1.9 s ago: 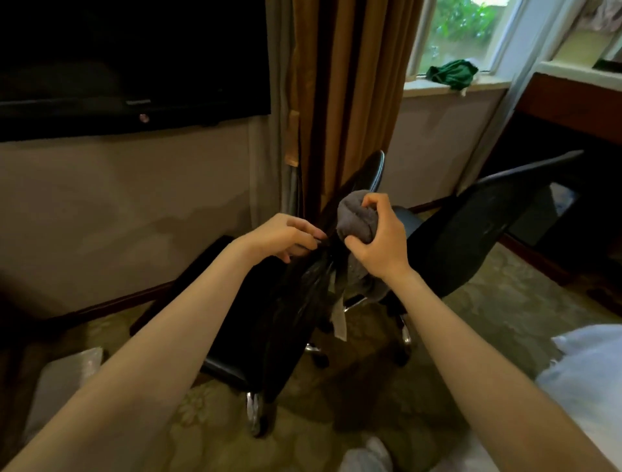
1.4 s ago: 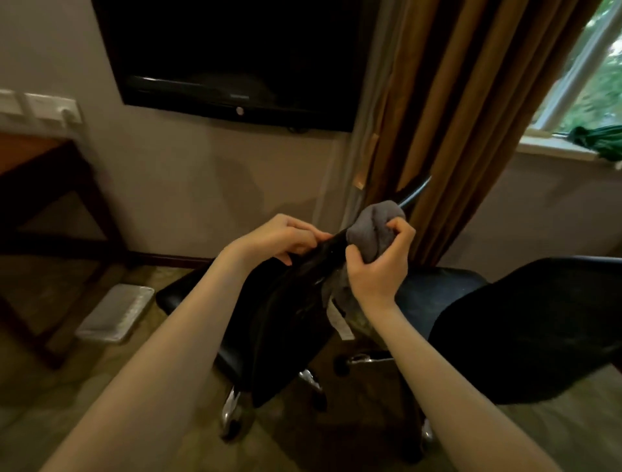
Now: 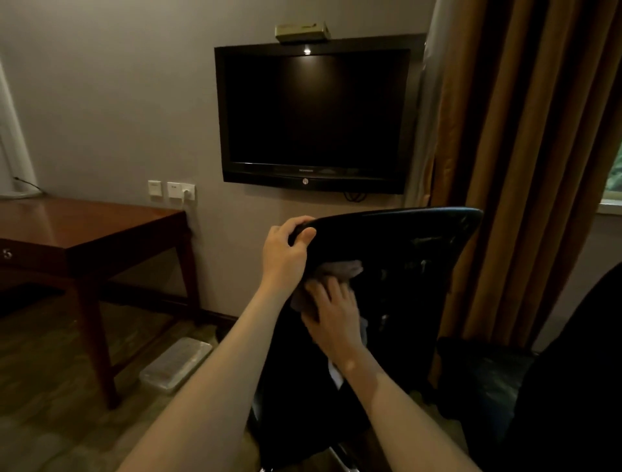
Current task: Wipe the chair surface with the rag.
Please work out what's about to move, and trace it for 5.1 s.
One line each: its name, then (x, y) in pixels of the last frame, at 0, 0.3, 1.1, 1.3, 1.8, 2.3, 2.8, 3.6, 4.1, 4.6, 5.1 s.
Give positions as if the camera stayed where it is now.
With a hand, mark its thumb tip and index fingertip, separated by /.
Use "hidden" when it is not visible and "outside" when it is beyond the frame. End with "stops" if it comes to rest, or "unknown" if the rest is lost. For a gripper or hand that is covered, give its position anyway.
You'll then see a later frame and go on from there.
gray rag with white tag: (328, 290) (332, 332) (286, 363) (276, 287) (293, 326) (328, 245) (330, 265) (392, 248) (395, 316) (417, 263) (461, 258)
black office chair: (355, 326) (345, 333) (329, 326) (327, 326) (329, 327) (331, 327) (331, 328) (330, 330) (330, 328) (332, 328) (340, 327)
left hand: (309, 226)/(314, 218) (285, 226)/(293, 218) (249, 224)/(258, 218) (245, 222)/(254, 216) (230, 220)/(241, 213) (279, 217)/(284, 182) (302, 250)/(300, 198) (318, 251)/(311, 194) (353, 264)/(361, 206) (359, 259)/(358, 206) (379, 262)/(362, 209)
right hand: (303, 308)/(307, 281) (321, 325)/(322, 299) (275, 361)/(262, 340) (277, 300)/(277, 275) (293, 338)/(269, 323) (324, 269)/(318, 250) (338, 275)/(331, 255) (404, 261)/(411, 235) (397, 317)/(386, 292) (413, 265)/(425, 237) (452, 258)/(470, 238)

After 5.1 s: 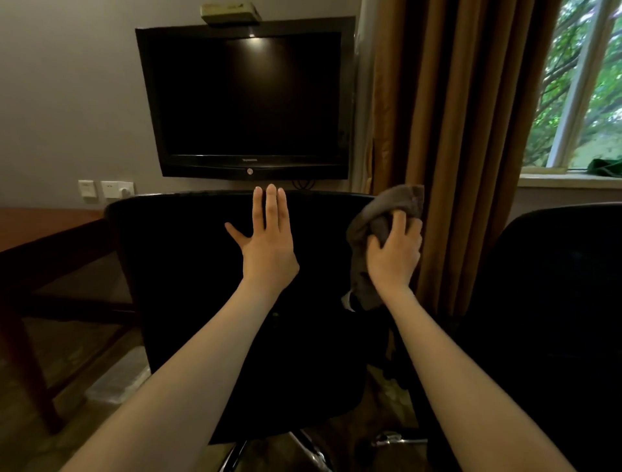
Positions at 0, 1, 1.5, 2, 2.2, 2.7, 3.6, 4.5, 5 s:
gray rag with white tag: (381, 232) (291, 281) (281, 309) (249, 393) (215, 347) (208, 407) (160, 357) (186, 319) (245, 344)
black office chair: (264, 311) (263, 306) (265, 302) (262, 291) (262, 284) (256, 280) (249, 294) (246, 288) (260, 283)
left hand: (300, 242)/(276, 189) (235, 283)/(240, 242) (230, 315)/(239, 272) (164, 359)/(166, 323) (161, 367)/(153, 336) (167, 380)/(162, 356) (167, 331)/(129, 328) (208, 322)/(181, 308) (269, 353)/(251, 337)
right hand: (373, 233)/(388, 212) (286, 314)/(291, 279) (285, 334)/(285, 299) (245, 402)/(230, 379) (226, 359)/(210, 335) (203, 408)/(180, 391) (175, 304)/(163, 266) (213, 309)/(178, 286) (287, 321)/(275, 303)

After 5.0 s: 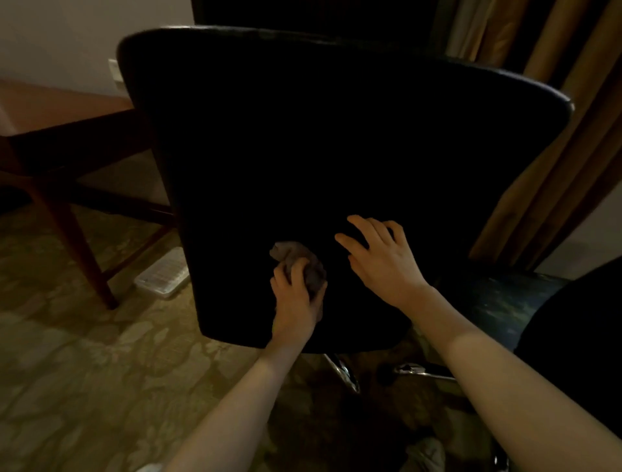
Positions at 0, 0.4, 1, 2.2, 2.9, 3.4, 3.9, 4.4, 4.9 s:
gray rag with white tag: (299, 268) (338, 249) (392, 223) (392, 258) (315, 314) (358, 230) (275, 307) (247, 263) (229, 251)
black office chair: (326, 200) (314, 199) (303, 203) (305, 196) (306, 196) (320, 167) (320, 182) (332, 175) (317, 195)
left hand: (326, 281)/(308, 260) (370, 269)/(367, 235) (412, 246)/(416, 210) (425, 280)/(447, 260) (326, 345)/(356, 329) (377, 245)/(406, 229) (293, 324)/(323, 311) (247, 274)/(280, 254) (240, 256)/(264, 244)
right hand: (353, 250)/(342, 226) (417, 247)/(423, 225) (458, 245)/(471, 205) (481, 255)/(475, 219) (422, 325)/(419, 303) (396, 282)/(386, 271) (363, 310)/(357, 306) (295, 283)/(286, 281) (253, 282)/(246, 279)

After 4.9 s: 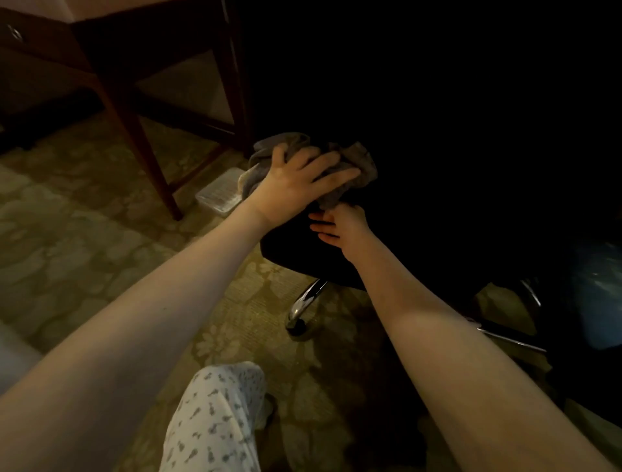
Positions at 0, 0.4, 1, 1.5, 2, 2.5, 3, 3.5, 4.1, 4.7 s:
gray rag with white tag: (306, 170) (296, 208) (289, 259) (375, 239) (407, 270) (427, 279) (495, 312) outside outside hidden
black office chair: (408, 112) (392, 120) (385, 135) (395, 140) stops
black office chair: (595, 350) (595, 350) (595, 350) (595, 350) (595, 350) (595, 350) (595, 350) (595, 350) (595, 350) outside
left hand: (319, 177)/(349, 165) (310, 215)/(334, 209) (306, 272)/(338, 263) (386, 253)/(420, 233) (395, 295)/(440, 269) (457, 300)/(460, 296) (488, 319)/(515, 291) outside outside unknown
right hand: (327, 210)/(318, 206) (323, 258)/(311, 256) (369, 278)/(361, 275) (425, 249)/(422, 240) (449, 294)/(441, 277) (472, 305)/(464, 287) (495, 343)/(493, 329) outside outside unknown

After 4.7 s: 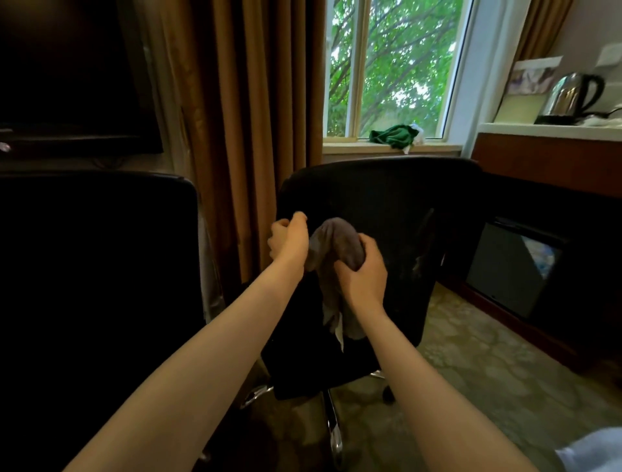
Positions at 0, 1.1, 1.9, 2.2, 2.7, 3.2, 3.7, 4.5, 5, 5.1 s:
gray rag with white tag: (336, 258) (317, 206) (295, 208) (288, 205) (317, 213) (332, 279) (311, 255) (288, 247) (280, 278) (269, 248)
black office chair: (92, 326) (92, 326) (2, 329) outside (102, 276) stops
black office chair: (364, 272) (347, 271) (329, 249) stops
left hand: (302, 210)/(291, 217) (256, 202)/(246, 178) (198, 207)/(194, 177) (185, 210)/(185, 180) (274, 201)/(295, 159) (279, 245)/(291, 207) (269, 244)/(283, 214) (247, 248)/(239, 224) (232, 259)/(225, 236) (235, 262)/(227, 240)
right hand: (337, 257)/(350, 232) (311, 225)/(307, 195) (280, 222)/(283, 186) (273, 221)/(276, 184) (302, 230)/(300, 198) (321, 289)/(302, 275) (292, 259)/(284, 246) (275, 263)/(263, 237) (277, 299)/(259, 273) (266, 270)/(254, 240)

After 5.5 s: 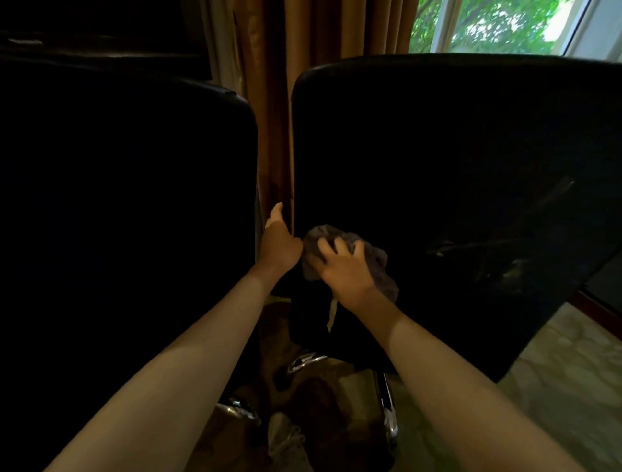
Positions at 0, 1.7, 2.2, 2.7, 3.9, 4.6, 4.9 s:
gray rag with white tag: (345, 258) (343, 321) (370, 288) (386, 337) (412, 298) (442, 233) (432, 265)
left hand: (297, 236)/(282, 203) (306, 282)/(315, 236) (341, 267)/(339, 232) (345, 295)/(345, 264) (399, 313)/(399, 266) (411, 256)/(422, 223) (401, 293)/(409, 258)
right hand: (324, 271)/(311, 249) (321, 322)/(313, 309) (371, 316)/(351, 279) (371, 352)/(359, 327) (410, 301)/(408, 271) (447, 246)/(448, 221) (436, 277)/(435, 254)

